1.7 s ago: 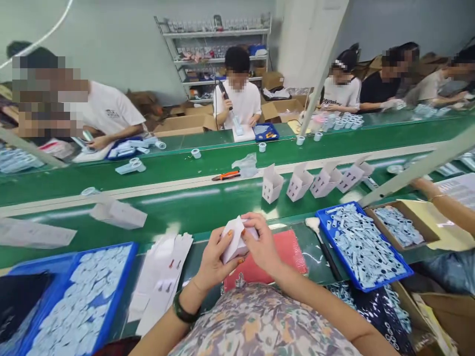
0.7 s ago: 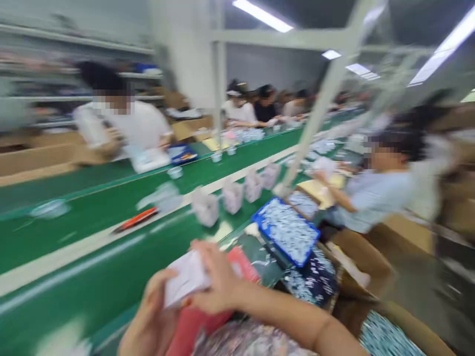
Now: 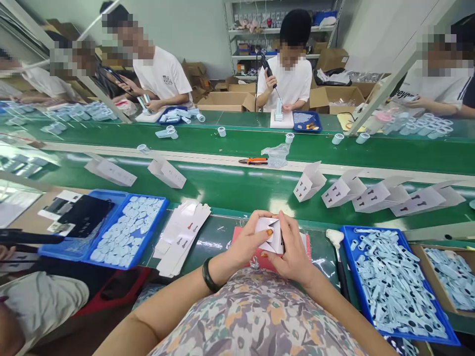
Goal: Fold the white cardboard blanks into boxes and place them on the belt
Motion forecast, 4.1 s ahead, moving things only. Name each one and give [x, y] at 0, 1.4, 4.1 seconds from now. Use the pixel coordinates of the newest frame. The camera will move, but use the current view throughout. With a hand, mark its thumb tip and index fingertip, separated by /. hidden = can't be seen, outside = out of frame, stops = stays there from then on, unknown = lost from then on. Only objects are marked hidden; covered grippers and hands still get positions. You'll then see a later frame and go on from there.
white cardboard box: [270, 235] [253, 204] [321, 177]
left hand: [274, 232]/[271, 219] [241, 212]/[234, 202] unknown
right hand: [264, 250]/[282, 214] [265, 236]/[268, 217] unknown

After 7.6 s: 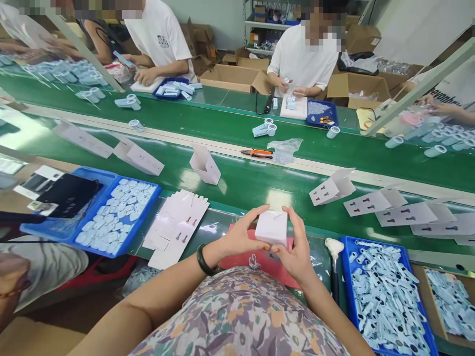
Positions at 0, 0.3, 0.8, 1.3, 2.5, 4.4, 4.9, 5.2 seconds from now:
white cardboard box: [272, 228] [269, 199] [296, 179] [317, 178] stops
white cardboard box: hidden hidden [182, 219] [176, 224] [232, 276] hidden hidden hidden
left hand: [270, 249]/[267, 207] [253, 196]/[253, 196] [211, 221]/[197, 204] [180, 247]/[185, 230] [223, 299]/[235, 252] unknown
right hand: [274, 246]/[291, 209] [273, 223]/[279, 212] [289, 188]/[307, 183] [251, 218]/[253, 214] [246, 257]/[246, 254] unknown

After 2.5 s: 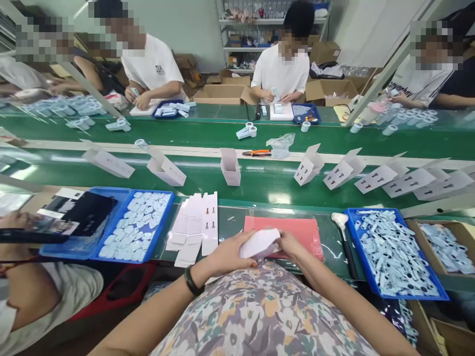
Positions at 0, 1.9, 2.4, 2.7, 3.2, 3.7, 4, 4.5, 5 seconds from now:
white cardboard box: [260, 243] hidden hidden hidden [272, 220] [282, 225] [285, 229] [283, 223] [304, 203]

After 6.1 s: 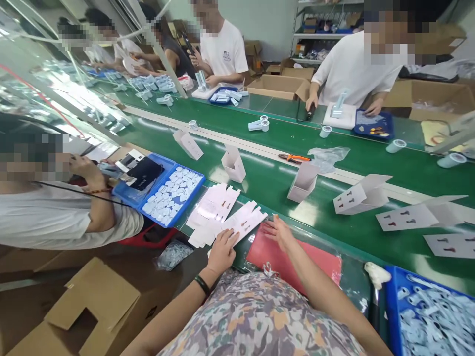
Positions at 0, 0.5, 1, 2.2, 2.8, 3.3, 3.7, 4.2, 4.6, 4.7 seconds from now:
white cardboard box: [239, 225] [237, 270] [279, 286] [321, 288] [357, 308] [333, 303] [322, 292] [314, 260] [290, 212] [297, 213]
left hand: [229, 250]/[239, 235] [238, 234]/[244, 225] [262, 287]/[270, 245] [288, 269]/[289, 233] [305, 273]/[305, 253] [312, 266]/[314, 235] [293, 245]/[299, 219] [287, 240]/[287, 205] [271, 199]/[265, 191] [273, 198]/[275, 198]
right hand: [272, 216]/[269, 218] [264, 265]/[264, 252] [289, 250]/[283, 252] [303, 249]/[303, 243] [308, 286]/[320, 233] [295, 292]/[318, 246] [301, 295]/[317, 240] unknown

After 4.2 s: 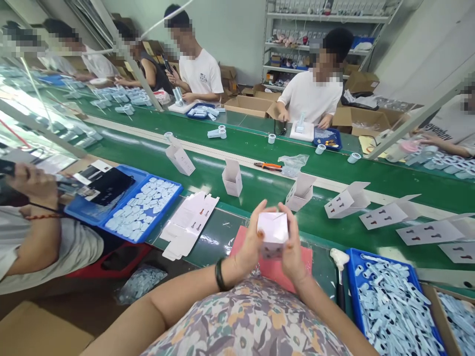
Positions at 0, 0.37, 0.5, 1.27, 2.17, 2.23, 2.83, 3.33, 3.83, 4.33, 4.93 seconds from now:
white cardboard box: [272, 232] [258, 190] [263, 185] [269, 176] [293, 185] stops
white cardboard box: hidden [192, 218] [192, 218] [190, 211] [222, 254] [228, 257] [256, 236] [269, 232] [276, 231] [267, 239] [268, 252]
left hand: [254, 225]/[258, 201] [243, 197]/[239, 193] [246, 197]/[249, 199] [200, 233]/[198, 217] [224, 232]/[230, 228] [231, 238]/[237, 232] [251, 247]/[246, 213] [262, 246]/[256, 211] [262, 248]/[268, 226] [257, 251]/[255, 232] [267, 247]/[266, 233]

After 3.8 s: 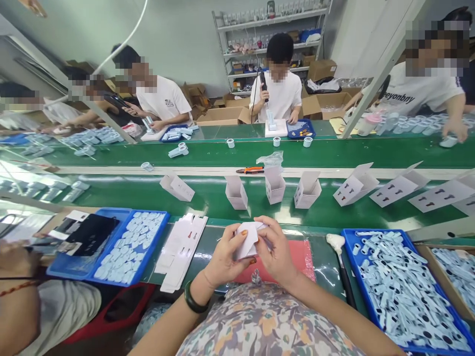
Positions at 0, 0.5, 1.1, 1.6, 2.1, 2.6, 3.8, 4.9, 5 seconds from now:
white cardboard box: [249, 239] [241, 250] [250, 261] [253, 265] [249, 248] [221, 215] [241, 185] stops
white cardboard box: hidden hidden hidden [181, 249] [181, 249] [181, 249] [172, 252] [210, 267] [214, 264]
left hand: [250, 257]/[247, 234] [238, 264]/[234, 244] [247, 257]/[247, 242] [247, 264]/[247, 246] [239, 266]/[227, 229] [205, 236]/[209, 229] [169, 253]/[168, 240] [215, 277]/[218, 245] [219, 279]/[219, 243]
right hand: [256, 238]/[251, 237] [243, 271]/[251, 224] [242, 283]/[251, 238] [242, 290]/[248, 244] [247, 276]/[252, 234] [210, 222]/[227, 209] [186, 237]/[189, 236] [227, 259]/[219, 248] [226, 265]/[217, 259]

